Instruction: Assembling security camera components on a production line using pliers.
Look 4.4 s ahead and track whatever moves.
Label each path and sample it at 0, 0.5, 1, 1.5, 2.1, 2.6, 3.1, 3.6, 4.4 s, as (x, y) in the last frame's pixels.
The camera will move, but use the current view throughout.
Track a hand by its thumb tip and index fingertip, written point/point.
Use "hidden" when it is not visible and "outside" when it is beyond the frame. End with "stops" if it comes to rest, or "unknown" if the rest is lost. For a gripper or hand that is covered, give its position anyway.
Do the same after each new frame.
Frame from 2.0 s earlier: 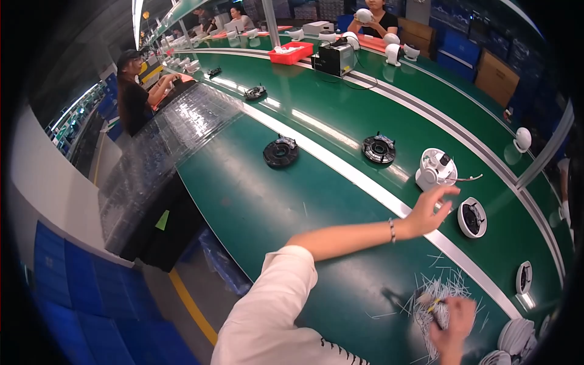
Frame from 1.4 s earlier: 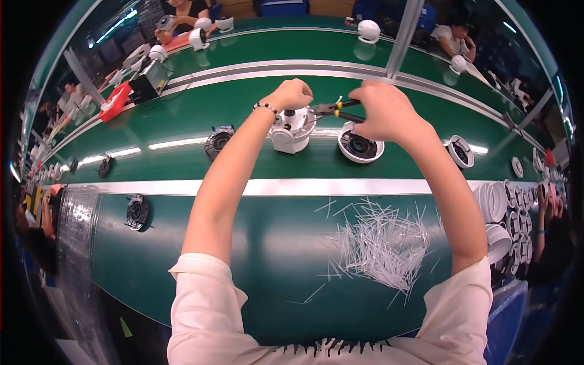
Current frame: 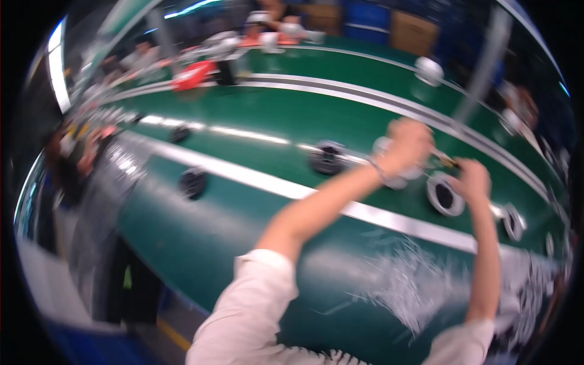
black and yellow cutting pliers: (447, 161) (428, 297) (318, 327) (302, 325) (296, 322) stops
black disc with circuit board: (328, 158) (328, 158) (328, 158) (328, 158) (353, 178) (334, 252) (332, 265) (366, 272) (370, 278)
white plastic ring: hidden hidden hidden (468, 340) (474, 346) (454, 345) (449, 346) (425, 308) (383, 285)
left hand: (422, 153)/(420, 151) (357, 176)/(362, 167) (301, 150)/(298, 141) (317, 138)/(311, 131) (332, 149)/(336, 146) (308, 219)/(322, 224) (328, 221)/(345, 243) (359, 240)/(376, 250) (362, 251)/(382, 260)
right hand: (451, 178)/(454, 163) (438, 304)/(439, 280) (334, 337)/(331, 314) (306, 340)/(304, 318) (454, 346)/(465, 343) (446, 334)/(448, 340) (433, 348)/(472, 332) (404, 332)/(457, 291) (353, 314)/(414, 269)

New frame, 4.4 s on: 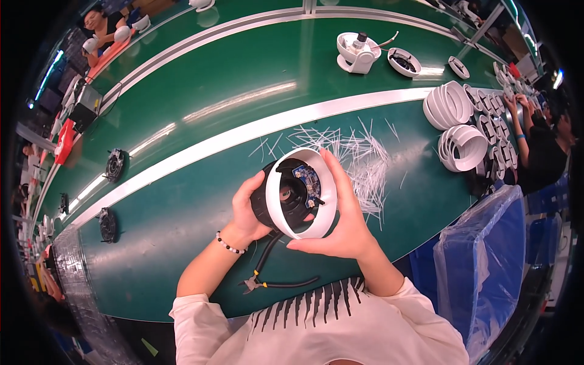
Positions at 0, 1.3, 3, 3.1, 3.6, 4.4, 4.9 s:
black disc with circuit board: (286, 193) (282, 190) (390, 64) stops
white plastic ring: (302, 193) (284, 191) (390, 65) stops
black disc with circuit board: (116, 165) (116, 165) (195, 169) (198, 176) (220, 169) (257, 188) (262, 184)
white plastic ring: hidden hidden (273, 248) (262, 247) (265, 229) (283, 185) (280, 185)
left hand: (259, 171)/(293, 165) (263, 191)/(286, 153) (187, 152)/(183, 147) (186, 164)/(184, 158) (204, 182)/(200, 151) (252, 214)/(242, 159) (247, 201)/(260, 169)
right hand: (292, 242)/(329, 154) (265, 224)/(327, 162) (296, 231)/(293, 213) (281, 252)/(271, 215) (275, 265)/(277, 192) (290, 200)/(289, 163) (267, 227)/(307, 152)

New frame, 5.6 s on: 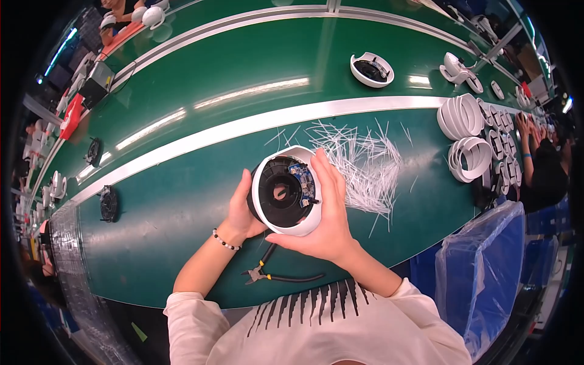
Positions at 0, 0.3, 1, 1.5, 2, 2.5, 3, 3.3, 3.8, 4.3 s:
black disc with circuit board: (281, 192) (281, 194) (277, 196) (262, 205) (247, 207) (314, 186) (403, 177) (360, 108) (313, 72) (313, 72)
white plastic ring: (287, 191) (283, 194) (282, 198) (266, 205) (247, 209) (313, 186) (407, 174) (361, 108) (314, 71) (314, 71)
left hand: (244, 167)/(287, 164) (245, 163)/(285, 162) (249, 167)/(287, 163) (252, 167)/(289, 166) (214, 169)/(285, 162) (245, 176)/(290, 151) (313, 137)/(334, 147) (308, 91)/(324, 96) (266, 71)/(262, 70) (115, 207)/(101, 210)
right hand: (275, 234)/(319, 156) (273, 237)/(310, 159) (282, 240)/(309, 160) (285, 246)/(300, 159) (277, 240)/(298, 158) (278, 228)/(322, 152) (355, 203)/(363, 188) (450, 148)/(468, 126) (483, 152)/(485, 148) (502, 151)/(503, 146)

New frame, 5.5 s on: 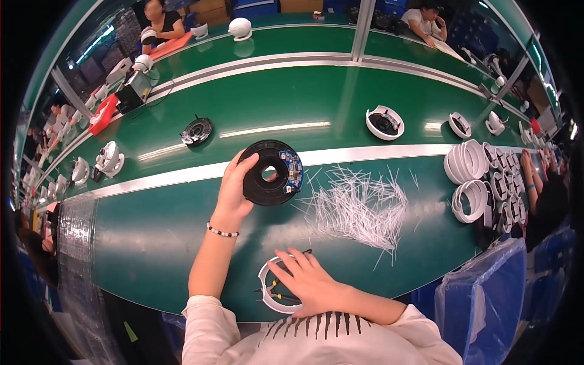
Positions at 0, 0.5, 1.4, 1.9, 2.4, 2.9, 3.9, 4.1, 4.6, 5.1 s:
black disc with circuit board: (270, 172) (319, 202) (328, 204) (340, 196) (363, 202) (355, 159) (363, 105) stops
white plastic ring: (287, 284) (334, 196) (338, 197) (353, 192) (374, 196) (358, 159) (363, 105) stops
black disc with circuit board: (196, 131) (196, 131) (196, 131) (196, 131) (196, 131) (196, 131) (283, 120) (279, 129) (275, 147) (280, 142)
white plastic ring: hidden hidden hidden hidden hidden hidden (491, 183) (407, 191) (288, 252) (282, 247)
left hand: (255, 155)/(261, 149) (290, 186)/(316, 180) (283, 178)/(329, 184) (307, 204)/(331, 185) (304, 173)/(340, 183) (308, 144)/(324, 150) (272, 114)/(265, 104) (270, 128)/(269, 118) (272, 160)/(264, 138) (276, 157)/(267, 134)
right hand: (295, 313)/(274, 259) (310, 239)/(357, 173) (307, 244)/(343, 175) (298, 232)/(364, 183) (340, 229)/(357, 200) (411, 203)/(440, 176) (506, 191)/(510, 187) (433, 205)/(442, 191) (309, 261)/(323, 226) (272, 278)/(288, 222)

